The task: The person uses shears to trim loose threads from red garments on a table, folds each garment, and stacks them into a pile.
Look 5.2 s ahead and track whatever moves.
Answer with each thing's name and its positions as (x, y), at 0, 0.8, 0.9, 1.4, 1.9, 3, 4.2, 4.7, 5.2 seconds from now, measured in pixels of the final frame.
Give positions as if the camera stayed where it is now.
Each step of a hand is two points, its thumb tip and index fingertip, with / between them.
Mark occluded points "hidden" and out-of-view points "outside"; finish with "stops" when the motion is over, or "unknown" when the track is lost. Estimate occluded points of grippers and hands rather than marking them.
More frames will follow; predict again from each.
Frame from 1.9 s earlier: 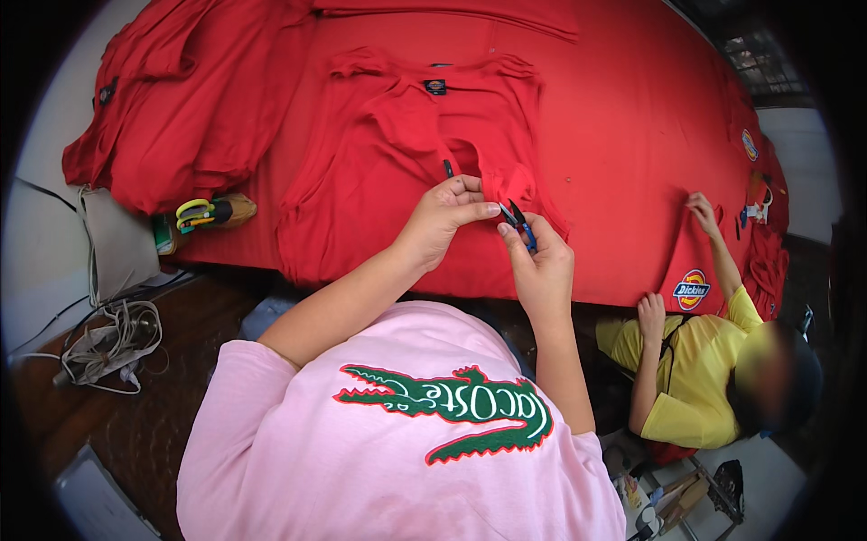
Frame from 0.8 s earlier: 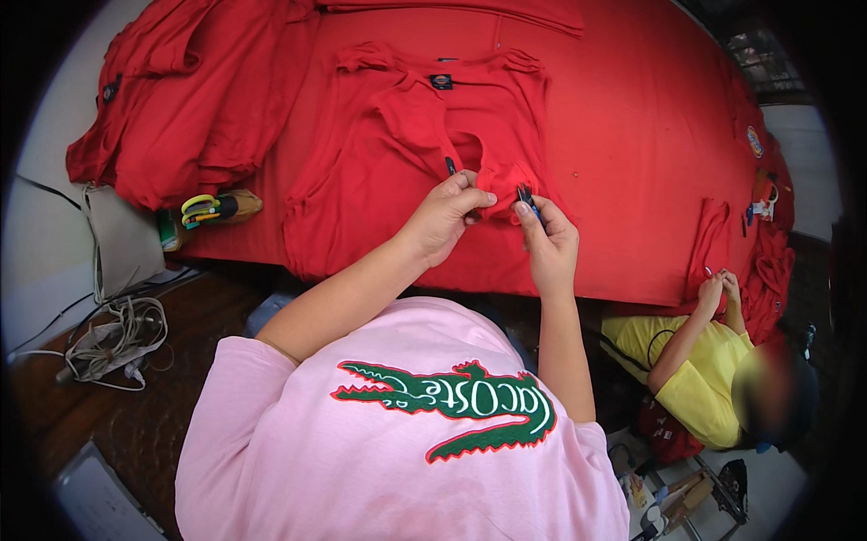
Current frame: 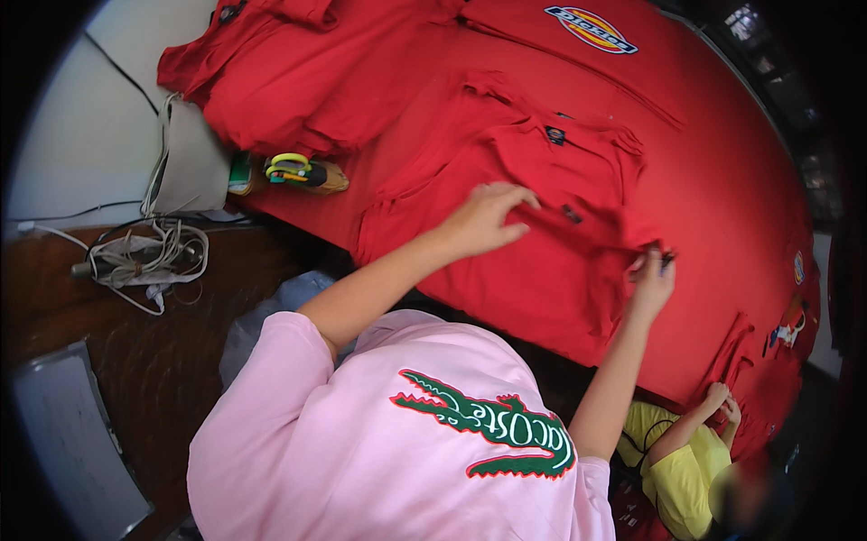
red Dickies sleeveless shirt: (535, 257) (506, 251) (506, 247) (511, 257) (539, 202) (505, 219) (516, 196) (516, 190) (535, 190)
blue thread snips: (665, 261) (633, 309) (642, 312) (645, 355) (754, 213) (610, 337) (660, 298) (652, 305) (652, 305)
left hand: (521, 225)/(528, 207) (397, 205)/(389, 197) (383, 189)/(380, 190) (367, 198)/(366, 195) (412, 2)/outside (364, 221)/(371, 196) (378, 171)/(371, 168) (505, 240)/(513, 200) (461, 192)/(460, 185)
right hand: (649, 252)/(649, 249) (615, 301)/(626, 307) (622, 303)/(630, 310) (629, 348)/(637, 350) (732, 189)/(739, 188) (607, 337)/(614, 316) (652, 288)/(661, 292) (556, 251)/(566, 223) (606, 251)/(611, 242)

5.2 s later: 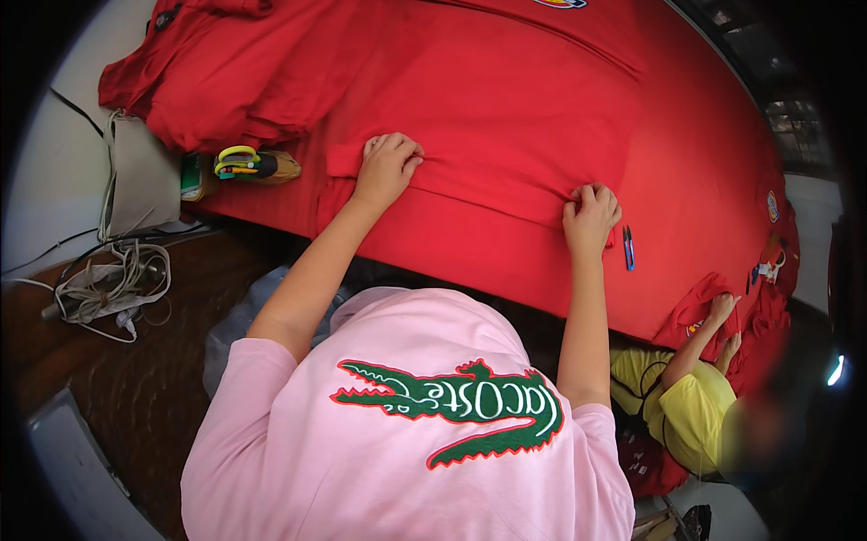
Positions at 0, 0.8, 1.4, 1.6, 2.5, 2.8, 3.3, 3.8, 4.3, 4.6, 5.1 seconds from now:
red Dickies sleeveless shirt: (494, 149) (485, 162) (556, 171) (520, 154) (509, 358) (624, 386) (483, 418) outside outside (655, 432) (505, 254)
left hand: (418, 160)/(417, 153) (465, 246)/(471, 225) (574, 154)/(615, 173) (471, 188)/(575, 91) (425, 373)/(479, 346) (147, 211)/(156, 183) (292, 384)/(289, 363) unknown
right hand: (575, 202)/(580, 192) (528, 259)/(534, 255) (586, 171)/(660, 127) (582, 180)/(590, 167) (682, 272)/(682, 241) (773, 389)/(785, 371) (641, 420)/(634, 405) unknown

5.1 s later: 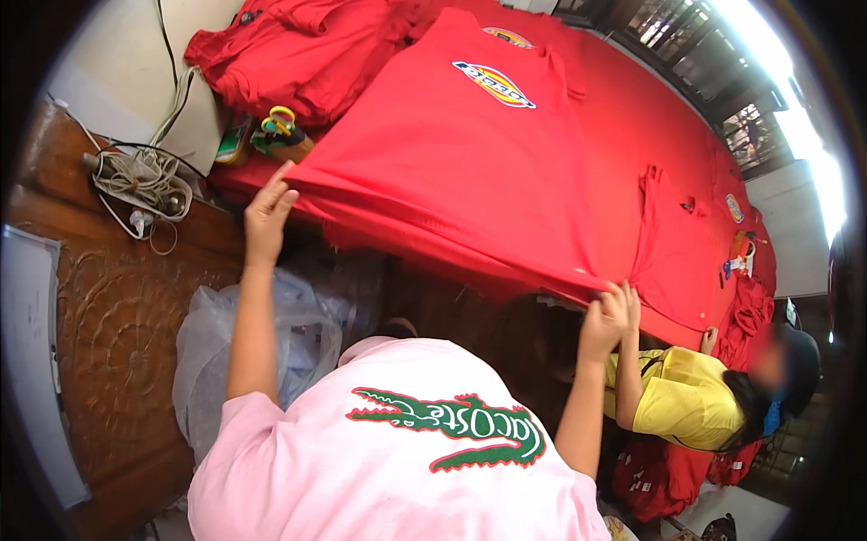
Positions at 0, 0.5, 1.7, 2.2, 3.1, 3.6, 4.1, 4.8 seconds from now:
red Dickies sleeveless shirt: (467, 169) (457, 208) (450, 192) (457, 173) (458, 176) (459, 145) (462, 168) (458, 167)
left hand: (296, 191)/(292, 175) (293, 262)/(288, 254) (355, 152)/(348, 156) (428, 68)/(440, 86) (417, 56)/(425, 64) (428, 107)/(434, 100) (433, 130)/(439, 120) (389, 94)/(404, 111)
right hand: (601, 301)/(598, 296) (540, 344)/(544, 335) (549, 183)/(552, 183) (556, 94)/(546, 97) (573, 119)/(579, 116) (588, 182)/(599, 173) (577, 231)/(586, 218) (583, 187)/(589, 189)

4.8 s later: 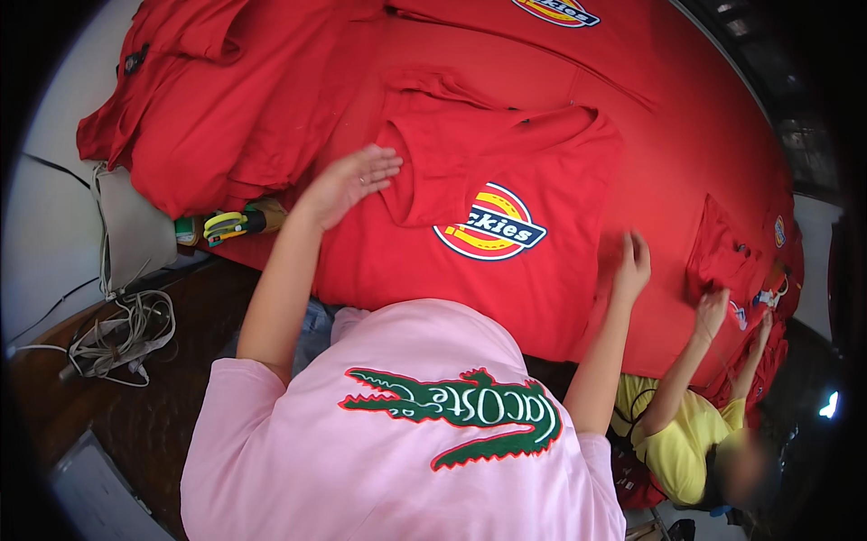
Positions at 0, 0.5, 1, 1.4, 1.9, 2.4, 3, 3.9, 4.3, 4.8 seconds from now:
red Dickies sleeveless shirt: (474, 250) (476, 242) (472, 238) (473, 243) (473, 245) (472, 236) (454, 256) (473, 250) (469, 246) (464, 249)
left hand: (364, 138)/(391, 152) (379, 37)/(427, 45) (373, 29)/(418, 49) (369, 29)/(416, 51) (367, 33)/(415, 55) outside/(421, 26) (543, 347)/(529, 261) (352, 15)/(412, 11) (355, 97)/(370, 104) (334, 198)/(322, 197)
right hand: (626, 235)/(633, 230) (619, 138)/(616, 147) (623, 132)/(609, 130) (630, 128)/(616, 120) (622, 129)/(610, 123) (673, 133)/(643, 115) (513, 366)/(534, 229) (669, 135)/(654, 116) (621, 184)/(600, 176) (581, 264)/(581, 263)

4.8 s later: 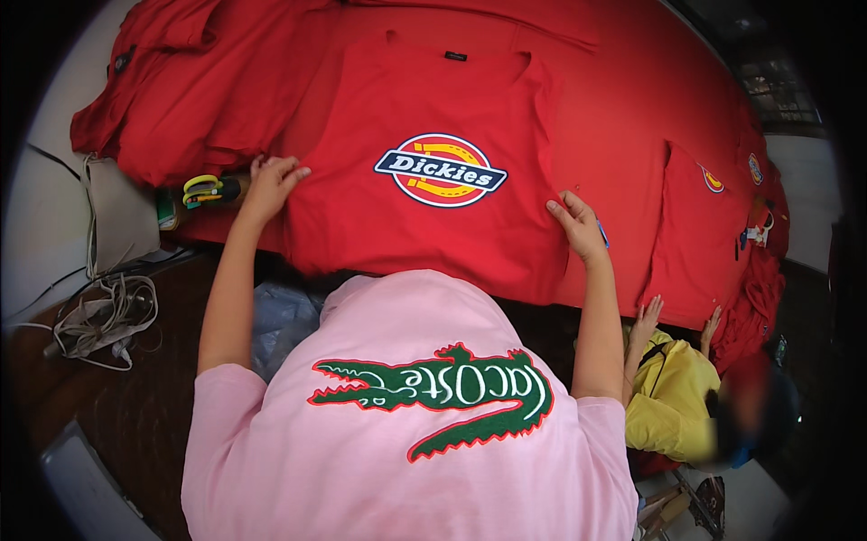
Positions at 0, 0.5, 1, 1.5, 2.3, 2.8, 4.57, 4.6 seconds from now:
blue thread snips: (603, 234) (603, 234) (603, 234) (603, 234) (584, 213) (547, 221) (563, 210) (567, 211)
left hand: (303, 173)/(292, 174) (469, 202)/(483, 179) (542, 212)/(537, 207) (536, 205)/(532, 202) (512, 196)/(508, 192) (525, 203)/(522, 200) outside outside
right hand: (552, 205)/(552, 205) (570, 220)/(573, 210) (550, 217)/(550, 208) (546, 215)/(549, 205) (582, 219)/(583, 219) (538, 222)/(542, 222) (552, 207)/(560, 190) (552, 212)/(559, 192)

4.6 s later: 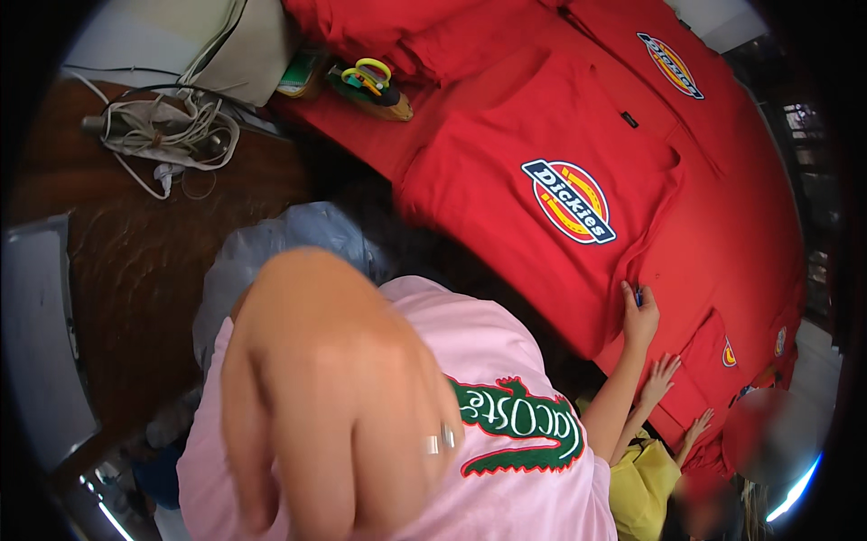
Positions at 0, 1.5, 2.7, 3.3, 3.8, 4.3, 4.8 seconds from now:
red Dickies sleeveless shirt: (542, 219) (544, 221) (594, 166) (570, 159) (576, 154) (587, 166) (581, 170)
blue thread snips: (638, 296) (630, 301) (625, 255) (589, 319) (606, 308) (623, 334) (628, 342)
left hand: (357, 525)/(422, 529) (443, 140)/(438, 128) (539, 175)/(564, 151) (410, 169)/(421, 149) (416, 145)/(420, 140) (409, 147)/(413, 143) (392, 139)/(398, 138)
right hand: (626, 289)/(639, 277) (617, 292)/(626, 292) (629, 258)/(632, 221) (591, 322)/(600, 295) (603, 309)/(612, 292) (619, 334)/(630, 324) (619, 333)/(629, 327)

